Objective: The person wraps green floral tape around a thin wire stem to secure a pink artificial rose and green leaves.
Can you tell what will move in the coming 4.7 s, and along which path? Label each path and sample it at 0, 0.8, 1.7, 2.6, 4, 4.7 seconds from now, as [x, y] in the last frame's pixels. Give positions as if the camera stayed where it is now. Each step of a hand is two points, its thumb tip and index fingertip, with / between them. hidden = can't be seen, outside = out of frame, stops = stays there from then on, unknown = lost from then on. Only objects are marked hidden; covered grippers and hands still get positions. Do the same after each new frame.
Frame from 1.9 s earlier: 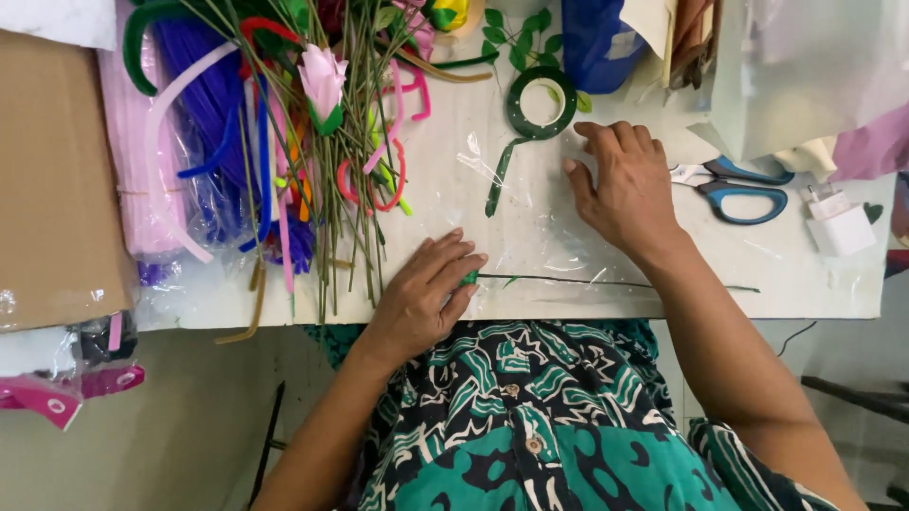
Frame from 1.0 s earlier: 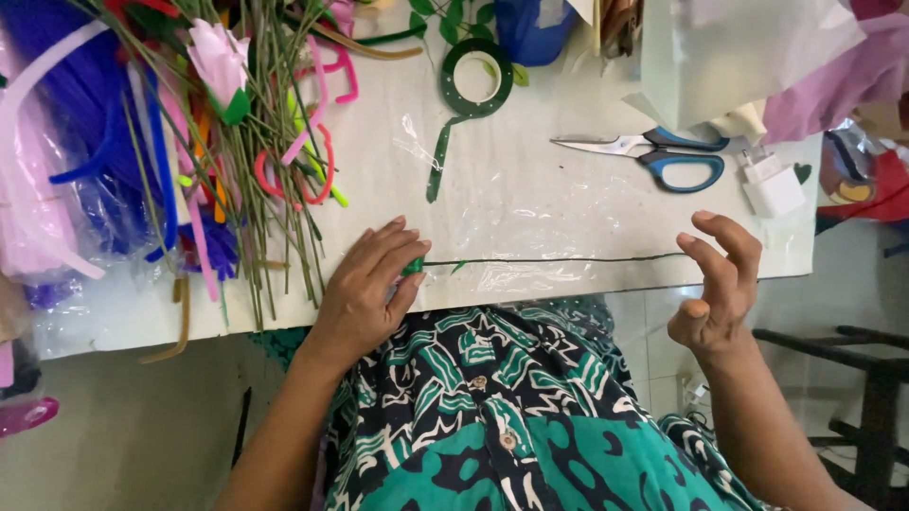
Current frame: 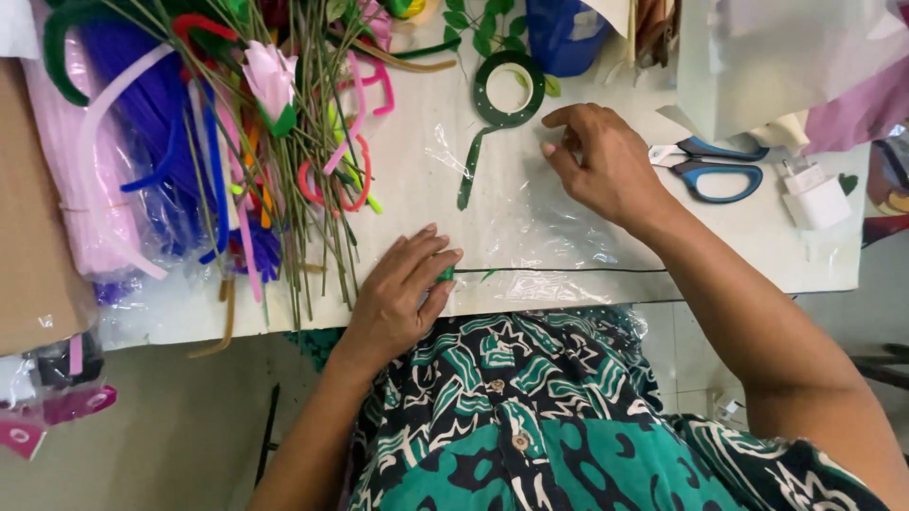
pink artificial rose on wire stem: [528, 270] [532, 241] [536, 239] [534, 243] [467, 218] [290, 199]
clear plastic sheet: [547, 234] [545, 216] [573, 234] stops
left hand: [456, 282]/[462, 254] [454, 250]/[461, 220] [455, 247]/[461, 218] [457, 250]/[464, 222] [356, 282]/[361, 235] [450, 257]/[464, 246]
right hand: [551, 151]/[550, 122] [576, 122]/[569, 96] [699, 318]/[683, 275] [728, 237]/[704, 242] [667, 253]/[663, 264] [518, 274]/[511, 285]

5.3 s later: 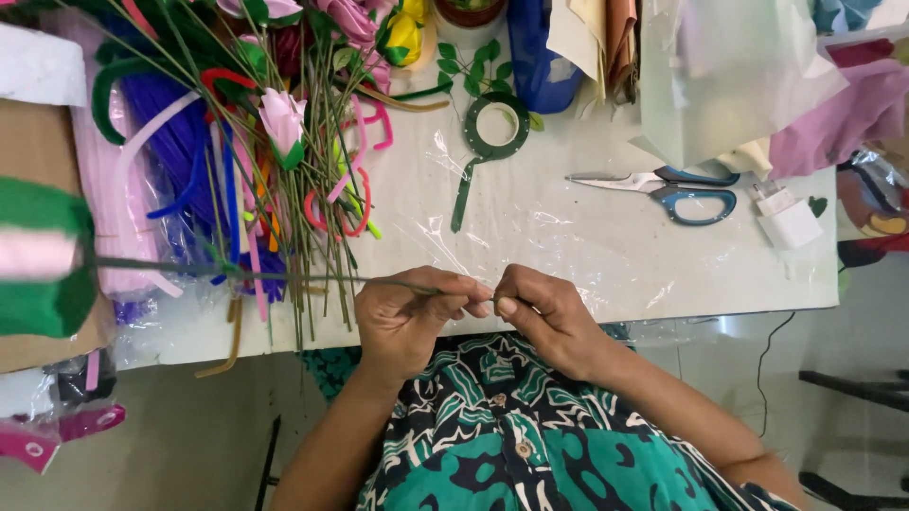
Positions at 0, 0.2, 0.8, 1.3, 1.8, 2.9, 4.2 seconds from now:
pink artificial rose on wire stem: [241, 274] [260, 224] [255, 222] [248, 220] [224, 254] [341, 150] [269, 225]
left hand: [467, 292]/[477, 287] [475, 290]/[472, 279] [491, 294]/[492, 286] [480, 294]/[484, 285] [496, 300]/[509, 293] [502, 302]/[519, 285] [499, 305]/[504, 299]
right hand: [502, 295]/[499, 318] [504, 298]/[497, 321] [506, 301]/[504, 325] [508, 302]/[500, 324] [511, 305]/[506, 334] [518, 312]/[499, 328] [522, 316]/[513, 329]

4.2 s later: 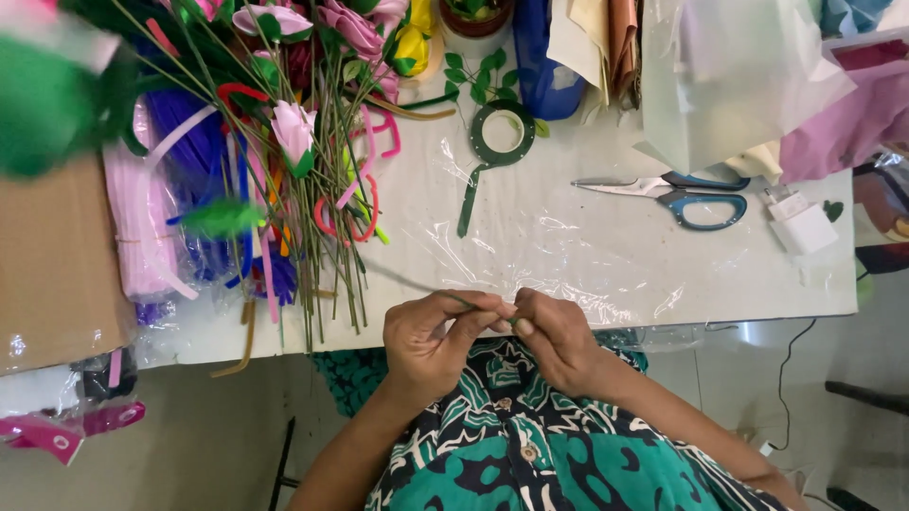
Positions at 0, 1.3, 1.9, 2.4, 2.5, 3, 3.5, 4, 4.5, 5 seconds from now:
pink artificial rose on wire stem: [277, 230] [286, 185] [267, 206] [247, 218] [247, 222] [234, 233] [240, 249] [246, 239] [269, 216] [251, 230]
left hand: [498, 308]/[502, 302] [485, 280]/[499, 276] [477, 279]/[487, 273] [440, 268]/[453, 261] [440, 269]/[453, 262] [437, 273]/[449, 263] [468, 280]/[478, 278] [461, 275]/[470, 273] [488, 276]/[494, 274] [478, 284]/[494, 276]
right hand: [524, 319]/[515, 333] [534, 310]/[510, 298] [538, 282]/[524, 300] [530, 300]/[524, 309] [533, 298]/[529, 315] [527, 301]/[528, 325] [571, 286]/[567, 306] [562, 289]/[555, 311] [518, 297]/[508, 295] [510, 295]/[514, 318]

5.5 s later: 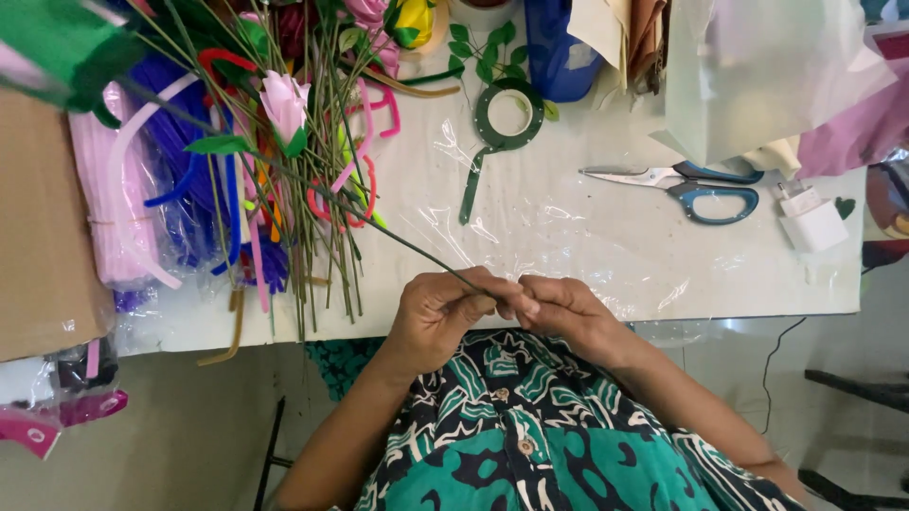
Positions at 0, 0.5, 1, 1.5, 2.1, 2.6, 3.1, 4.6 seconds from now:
pink artificial rose on wire stem: [284, 170] [244, 204] [230, 237] [225, 207] [290, 205] [356, 173] [306, 189] [289, 219]
twisted scrap of green tape: hidden hidden hidden [579, 248] [619, 216] stops
left hand: [503, 298]/[522, 286] [496, 296]/[491, 288] [489, 283]/[477, 281] [453, 263]/[445, 264] [513, 275]/[505, 276] [549, 280]/[546, 277] [504, 246]/[509, 255] [508, 264]/[513, 272]
right hand: [523, 299]/[530, 326] [533, 307]/[522, 322] [533, 300]/[528, 322] [587, 261]/[572, 241] [511, 291]/[500, 283] [535, 298]/[524, 310] [631, 256]/[581, 247] [549, 271]/[537, 281]

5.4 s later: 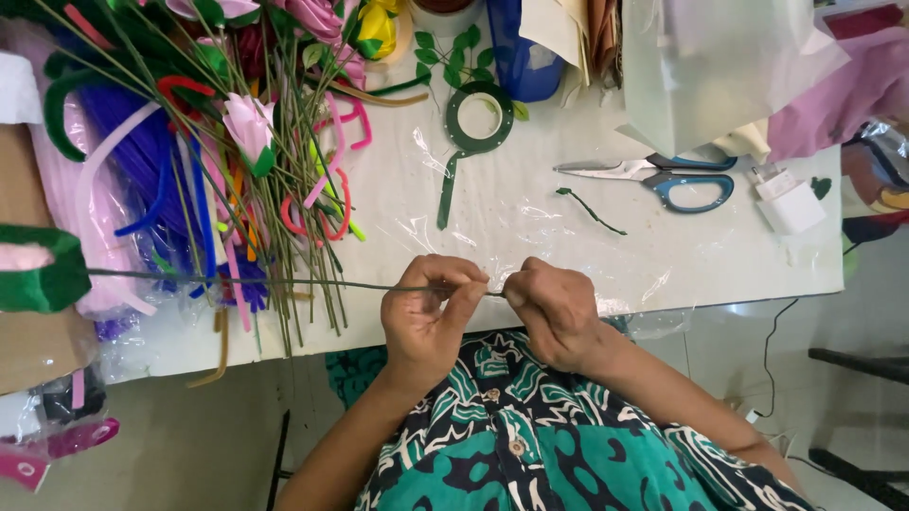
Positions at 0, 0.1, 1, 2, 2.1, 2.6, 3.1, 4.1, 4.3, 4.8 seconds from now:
pink artificial rose on wire stem: [241, 281] [242, 289] [220, 330] [207, 278] [201, 285] [238, 249] [290, 235] [248, 297] [251, 288] [240, 238]
green floral tape roll: [479, 116] [479, 116] [479, 116] [479, 116] [479, 116] [479, 116] [479, 116] [478, 116] [465, 96] [558, 201]
twisted scrap of green tape: [591, 212] [591, 212] [591, 212] [591, 212] [591, 212] [549, 215] [544, 261] [570, 145] stops
left hand: [482, 283]/[472, 278] [483, 293]/[489, 274] [484, 296]/[496, 287] [467, 283]/[479, 279] [463, 279]/[473, 277] [466, 277]/[481, 277] [463, 297]/[476, 298] [438, 331]/[453, 329] [438, 325]/[452, 324] [450, 285]/[463, 282]
right hand: [518, 286]/[506, 300] [519, 289]/[511, 308] [520, 293]/[506, 306] [489, 283]/[485, 296] [514, 265]/[509, 262] [553, 246]/[556, 229] [575, 262]/[562, 251] [478, 154]/[455, 141] [471, 127]/[444, 118] [536, 230]/[525, 223]

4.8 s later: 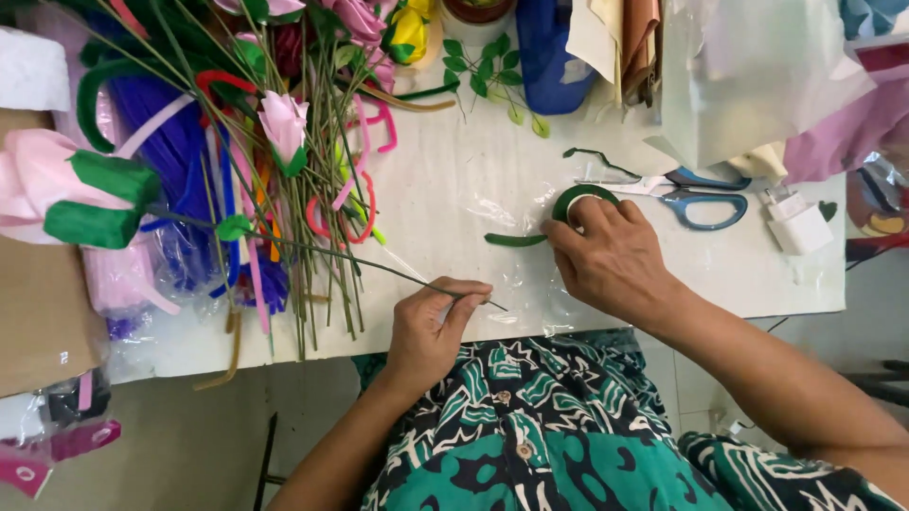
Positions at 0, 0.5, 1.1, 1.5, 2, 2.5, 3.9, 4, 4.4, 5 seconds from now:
pink artificial rose on wire stem: [270, 237] [258, 189] [259, 168] [254, 177] [225, 275] [233, 314] [246, 325] [246, 308] [247, 325] [222, 279]
green floral tape roll: [585, 212] [585, 220] [559, 234] [584, 205] [579, 213] [577, 211] [571, 218] stops
left hand: [478, 291]/[491, 288] [472, 268]/[485, 267] [475, 245]/[486, 236] [482, 234]/[490, 217] [476, 233]/[483, 211] [472, 234]/[475, 211] [474, 243]/[478, 236] [474, 244]/[477, 240] [477, 246]/[480, 243] [475, 247]/[478, 247]
right hand: [561, 239]/[550, 232] [512, 250]/[513, 230] [529, 224]/[525, 231] [514, 231]/[514, 238] [497, 225]/[497, 232] [496, 217]/[497, 224] [484, 244]/[484, 248] [487, 241]/[485, 249] [493, 239]/[479, 233] [484, 253]/[485, 252]

